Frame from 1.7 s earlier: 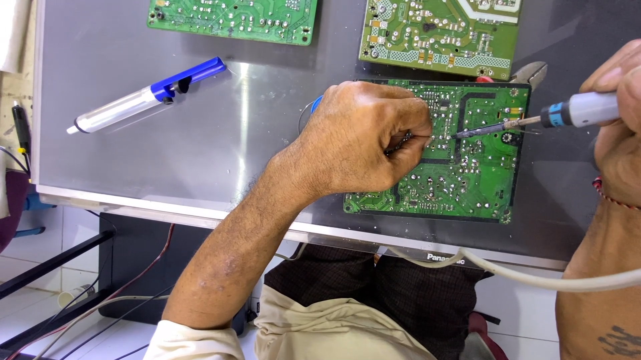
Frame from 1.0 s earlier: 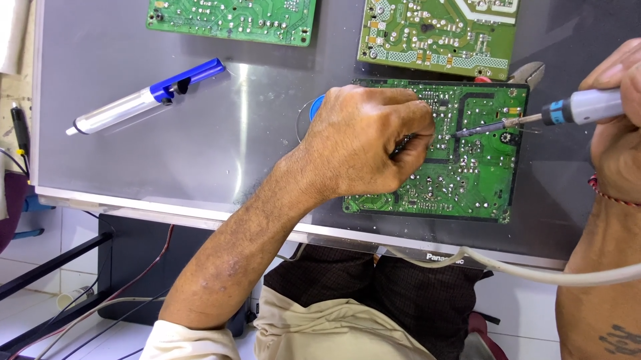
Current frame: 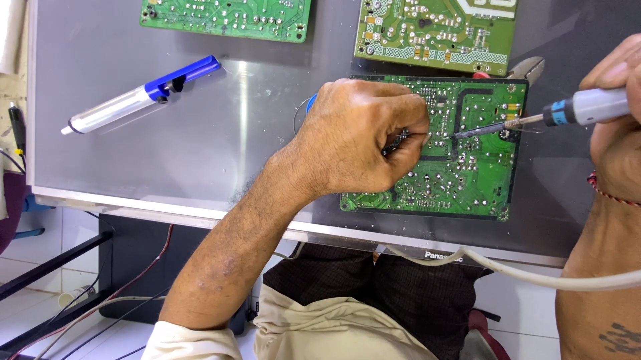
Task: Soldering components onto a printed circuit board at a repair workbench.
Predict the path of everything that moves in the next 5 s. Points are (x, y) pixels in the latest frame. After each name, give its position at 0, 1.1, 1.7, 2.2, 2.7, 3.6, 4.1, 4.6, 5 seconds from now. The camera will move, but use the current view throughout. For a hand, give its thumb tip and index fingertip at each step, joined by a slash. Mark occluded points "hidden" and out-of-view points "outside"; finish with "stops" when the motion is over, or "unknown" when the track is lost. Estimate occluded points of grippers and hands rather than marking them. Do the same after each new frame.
grey and blue soldering iron: (561, 112) (558, 112) (564, 112) (564, 109) (558, 107) (552, 108) (554, 109) (564, 108) (547, 110)
thin solder wire: (434, 135) (432, 135) (430, 134) (427, 132) (427, 131) (426, 130) (426, 131) (421, 131) (420, 132)
right hand: (634, 61)/(607, 83) (627, 64)/(604, 83) (634, 69)/(603, 82) (638, 90)/(602, 85) (625, 64)/(595, 79) (630, 65)/(594, 79) (623, 60)/(603, 78) outside/(600, 86) (618, 68)/(595, 77)

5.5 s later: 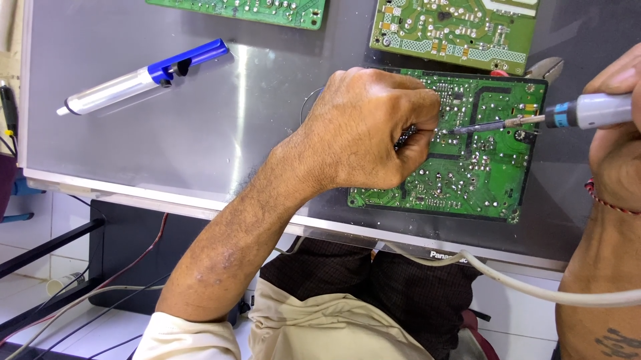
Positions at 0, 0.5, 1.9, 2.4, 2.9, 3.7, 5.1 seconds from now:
grey and blue soldering iron: (563, 115) (562, 113) (558, 107) (554, 108) (554, 109) (564, 105) (552, 106)
thin solder wire: (440, 130) (440, 129) (430, 128) (428, 129) (429, 128) (412, 119) (415, 120)
left hand: (408, 134)/(413, 141) (410, 131)/(415, 138) (401, 134)/(405, 140) (398, 134)/(402, 143) (398, 134)/(401, 143) (385, 127)/(387, 134) (383, 127)/(382, 136)
right hand: (640, 68)/(613, 83) (640, 69)/(612, 83) outside/(610, 85) (635, 69)/(600, 82) (637, 71)/(603, 82) (637, 83)/(605, 90) (632, 80)/(595, 85)

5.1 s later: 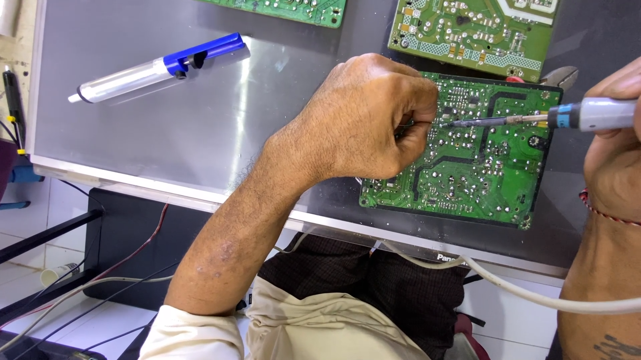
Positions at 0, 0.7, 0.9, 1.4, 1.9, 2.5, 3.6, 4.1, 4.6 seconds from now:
grey and blue soldering iron: (565, 116) (561, 117) (570, 114) (564, 113) (562, 112) (560, 114) (565, 113) (565, 114) (582, 90)
thin solder wire: (436, 123) (435, 121) (435, 117) (438, 118) (438, 118) (438, 118) (437, 113) (437, 111) (428, 36)
left hand: (402, 128)/(402, 137) (404, 128)/(407, 135) (406, 126)/(411, 129) (407, 122)/(409, 132) (405, 122)/(407, 132) (406, 123)/(410, 134) (410, 118)/(414, 126) (412, 115)/(416, 123) (406, 45)/(386, 63)

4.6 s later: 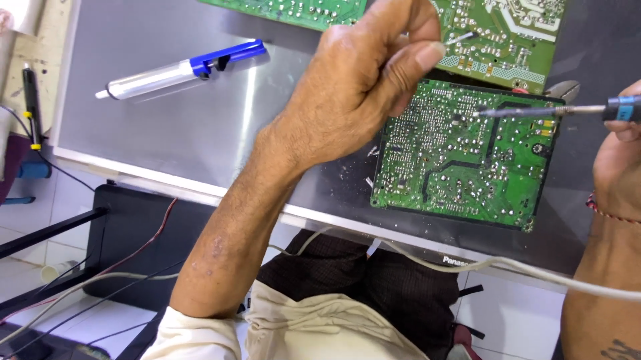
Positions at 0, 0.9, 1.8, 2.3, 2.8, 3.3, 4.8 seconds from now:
grey and blue soldering iron: (584, 102) (610, 67) (595, 109) (584, 115) (566, 117) stops
thin solder wire: (453, 41) (276, 54) (428, 77) (440, 80) (442, 88) stops
left hand: (433, 48)/(412, 65) (262, 65)/(258, 58) (400, 72)/(404, 84) (412, 78)/(409, 95) (407, 85)/(411, 103) stops

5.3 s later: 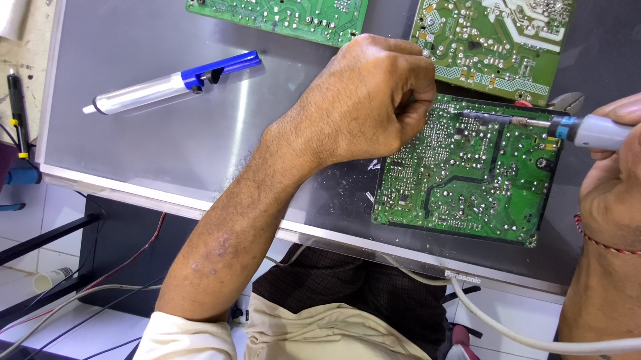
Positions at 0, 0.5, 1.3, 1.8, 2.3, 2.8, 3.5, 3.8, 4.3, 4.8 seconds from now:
left hand: (403, 102)/(401, 121) (406, 104)/(405, 121) (406, 108)/(406, 124) (405, 109)/(406, 124) (408, 109)/(410, 125) (408, 111)/(412, 123) (405, 105)/(407, 123) (405, 106)/(407, 123) (413, 106)/(414, 118) (419, 109)/(420, 114)
right hand: (636, 135)/(615, 119) outside/(616, 124) (640, 129)/(616, 123) (640, 131)/(617, 121) (639, 130)/(615, 123) (637, 131)/(614, 122) (640, 132)/(615, 124) (637, 134)/(613, 121) outside/(620, 124) outside/(625, 124)

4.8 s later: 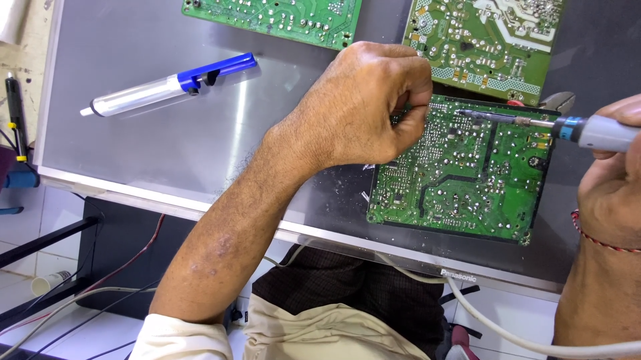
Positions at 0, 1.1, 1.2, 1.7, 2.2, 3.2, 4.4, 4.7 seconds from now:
grey and blue soldering iron: (569, 128) (566, 126) (567, 126) (569, 127) (571, 128) (547, 133) stops
thin solder wire: (436, 107) (436, 81) (436, 92) (411, 100) (409, 110) (419, 119) stops
left hand: (412, 109)/(413, 114) (426, 77)/(408, 82) (416, 87)/(405, 95) (383, 100)/(380, 110) (381, 103)/(381, 119) (386, 117)/(389, 129) stops
right hand: outside/(617, 123) (616, 124)/(592, 131) (613, 126)/(590, 126) unknown

